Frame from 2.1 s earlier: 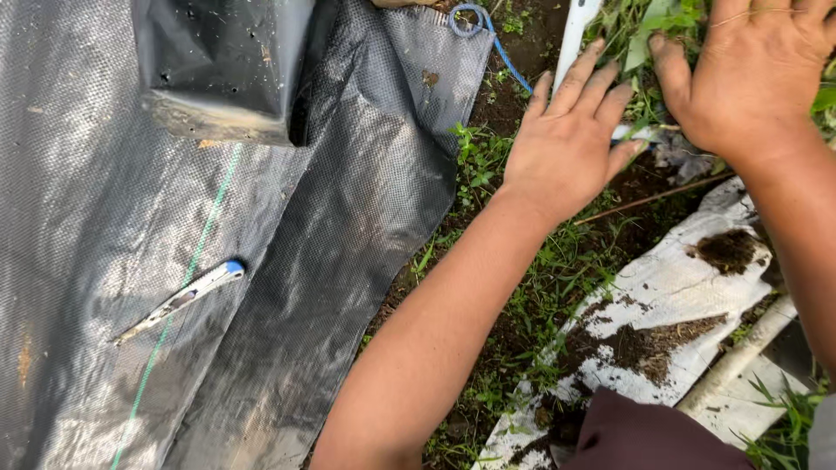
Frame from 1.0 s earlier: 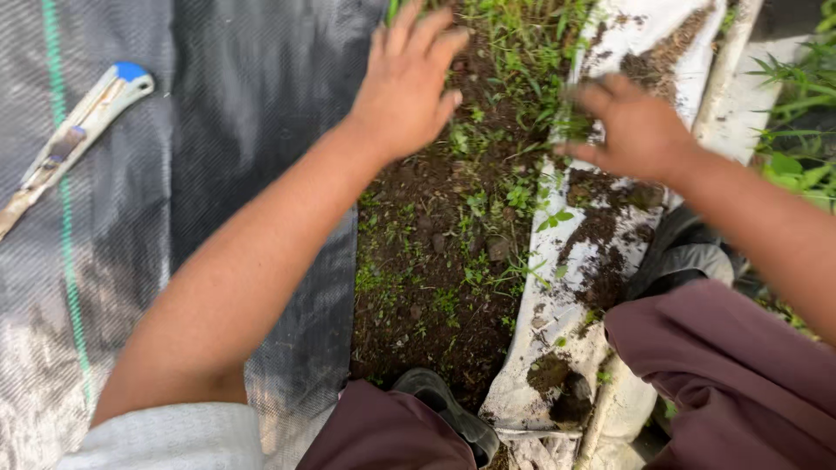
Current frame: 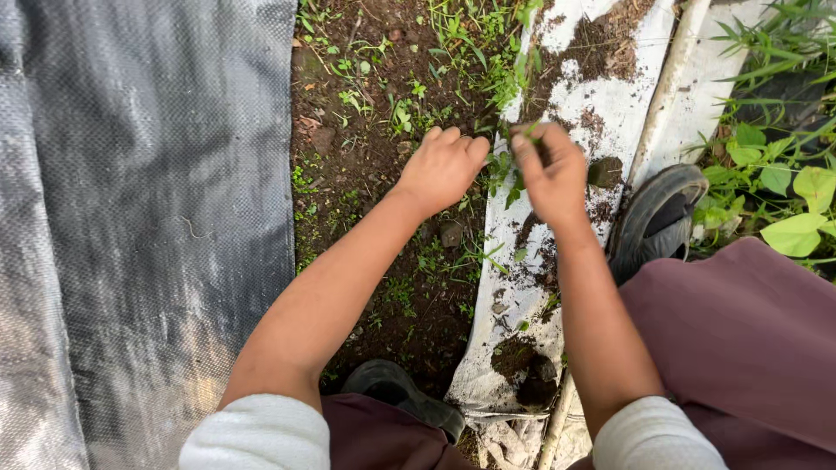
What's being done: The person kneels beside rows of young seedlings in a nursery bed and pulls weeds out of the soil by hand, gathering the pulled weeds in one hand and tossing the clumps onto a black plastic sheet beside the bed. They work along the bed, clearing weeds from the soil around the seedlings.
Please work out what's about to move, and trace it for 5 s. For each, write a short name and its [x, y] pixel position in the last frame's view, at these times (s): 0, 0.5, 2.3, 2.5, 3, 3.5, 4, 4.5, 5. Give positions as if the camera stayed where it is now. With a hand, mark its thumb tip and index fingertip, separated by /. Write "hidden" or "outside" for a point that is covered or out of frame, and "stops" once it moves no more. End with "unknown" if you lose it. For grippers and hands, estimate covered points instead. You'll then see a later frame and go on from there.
clump of grassy green weeds: [528, 134] [483, 173] [486, 121] [425, 108] [436, 92] [501, 86] [525, 83] [568, 120] [550, 136]
small bunch of leafy weed sprigs: hidden hidden hidden hidden [309, 76] [357, 94] [379, 102] [418, 120] [465, 167]
left hand: [478, 161]/[471, 157] [400, 63]/[396, 84] unknown
right hand: [520, 140]/[516, 137] [482, 188]/[487, 171] [457, 125]/[458, 120] [428, 113]/[435, 104] [425, 96]/[429, 90] [468, 88]/[474, 72] [521, 93]/[530, 85] [547, 123]/[554, 119] [541, 123]/[541, 123]

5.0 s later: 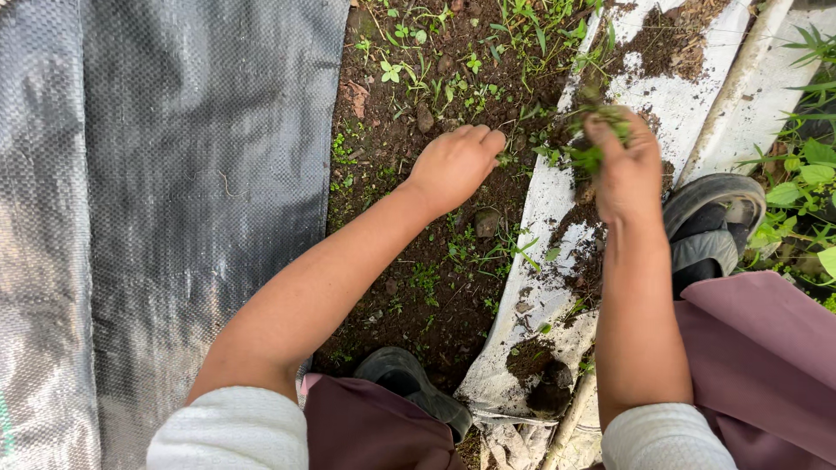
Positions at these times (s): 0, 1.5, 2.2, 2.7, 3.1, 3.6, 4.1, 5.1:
clump of grassy green weeds: [598, 133] outside outside outside outside outside hidden hidden
small bunch of leafy weed sprigs: [502, 158] outside outside outside outside hidden hidden hidden
left hand: [490, 162]/[490, 150] outside outside outside outside outside outside [507, 134]/[507, 127]
right hand: [591, 119]/[591, 119] outside outside [538, 30]/outside [544, 24]/[548, 5] outside unknown

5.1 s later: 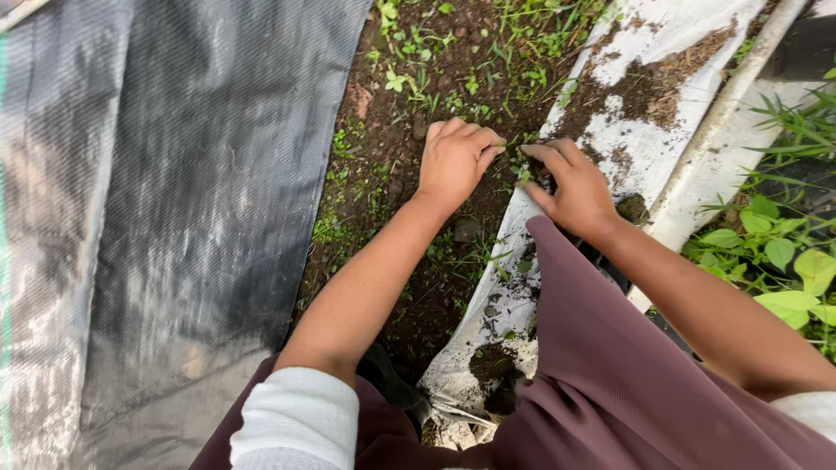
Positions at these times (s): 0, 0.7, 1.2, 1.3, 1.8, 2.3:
small tuft of weeds with roots: [520, 154] [571, 131] [602, 156] [585, 165] [485, 168] [465, 223]
left hand: [498, 151]/[498, 145] [477, 159]/[485, 150] [485, 251]/[482, 246] [487, 241]/[481, 238] [463, 147]/[476, 156] [462, 238]/[448, 221]
right hand: [529, 185]/[531, 151] [566, 126]/[568, 134] [597, 151]/[599, 157] [578, 166]/[579, 170] [503, 212]/[499, 183] [513, 231]/[519, 222]

